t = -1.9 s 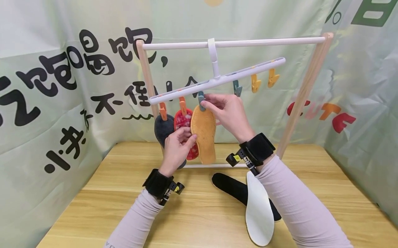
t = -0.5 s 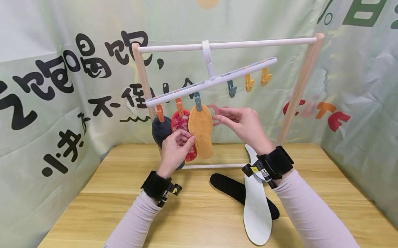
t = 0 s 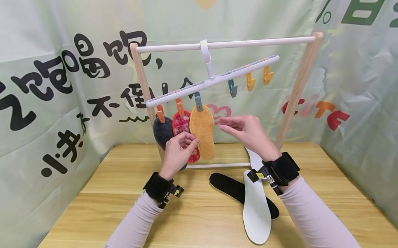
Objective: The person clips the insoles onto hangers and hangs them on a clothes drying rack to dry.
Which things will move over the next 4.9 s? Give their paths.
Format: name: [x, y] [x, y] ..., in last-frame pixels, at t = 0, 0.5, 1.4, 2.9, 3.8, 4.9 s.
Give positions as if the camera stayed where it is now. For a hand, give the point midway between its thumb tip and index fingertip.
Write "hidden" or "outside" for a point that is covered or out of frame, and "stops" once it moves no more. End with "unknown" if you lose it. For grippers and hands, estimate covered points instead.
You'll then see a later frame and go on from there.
left hand: [200, 141] [207, 146] [223, 160] [242, 191] [246, 206] [249, 215]
right hand: [224, 125] [228, 135] [236, 153] [248, 185] [252, 198] [254, 198]

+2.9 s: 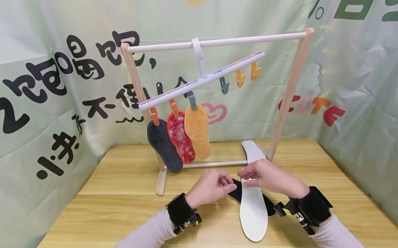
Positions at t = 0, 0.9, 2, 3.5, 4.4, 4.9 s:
white textured insole: [253, 205] [253, 205] [254, 206] [248, 203] [245, 200] [242, 198]
left hand: [238, 189] [242, 203] [245, 213] [239, 211] [235, 206] [231, 198]
right hand: [244, 183] [248, 196] [250, 196] [244, 190] [243, 188] [242, 186]

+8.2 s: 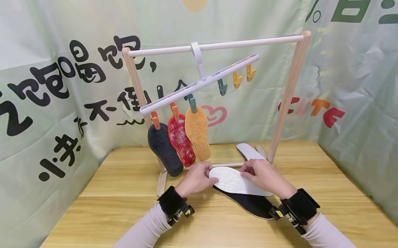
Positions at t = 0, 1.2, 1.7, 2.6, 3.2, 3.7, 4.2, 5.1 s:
white textured insole: [238, 183] [235, 173] [234, 172] [231, 169] [230, 167] [229, 165] [227, 161] [224, 157]
left hand: [220, 179] [220, 176] [222, 174] [222, 174] [222, 173] [222, 169] [221, 167] [219, 165]
right hand: [245, 175] [244, 168] [243, 167] [241, 165] [241, 164] [240, 163] [241, 161] [237, 159]

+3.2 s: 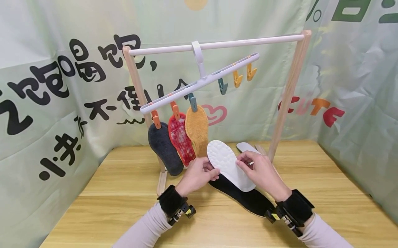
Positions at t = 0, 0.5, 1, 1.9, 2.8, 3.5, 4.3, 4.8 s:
white textured insole: [231, 166] [230, 164] [228, 160] [224, 156] [224, 156] [224, 152] [224, 142] [224, 137]
left hand: [223, 172] [222, 168] [222, 166] [220, 164] [220, 163] [220, 159] [221, 149] [221, 145]
right hand: [241, 163] [240, 162] [241, 160] [237, 158] [236, 158] [237, 153] [241, 114] [236, 98]

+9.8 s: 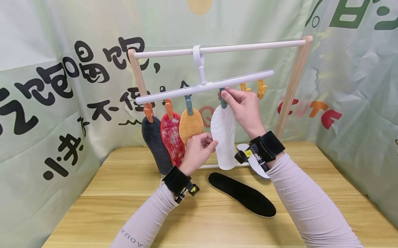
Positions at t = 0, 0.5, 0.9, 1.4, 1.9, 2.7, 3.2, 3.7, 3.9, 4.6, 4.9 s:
white textured insole: [224, 137] [224, 136] [223, 135] [224, 134] [223, 134] [223, 134] [224, 132] [225, 130] [226, 129] [225, 121] [225, 121]
left hand: [220, 143] [220, 143] [220, 142] [220, 141] [220, 141] [220, 140] [220, 141] [219, 143] [220, 143] [224, 148] [227, 152]
right hand: [225, 90] [226, 91] [226, 91] [226, 92] [226, 92] [230, 96] [233, 102] [238, 109] [240, 111] [244, 121] [246, 127]

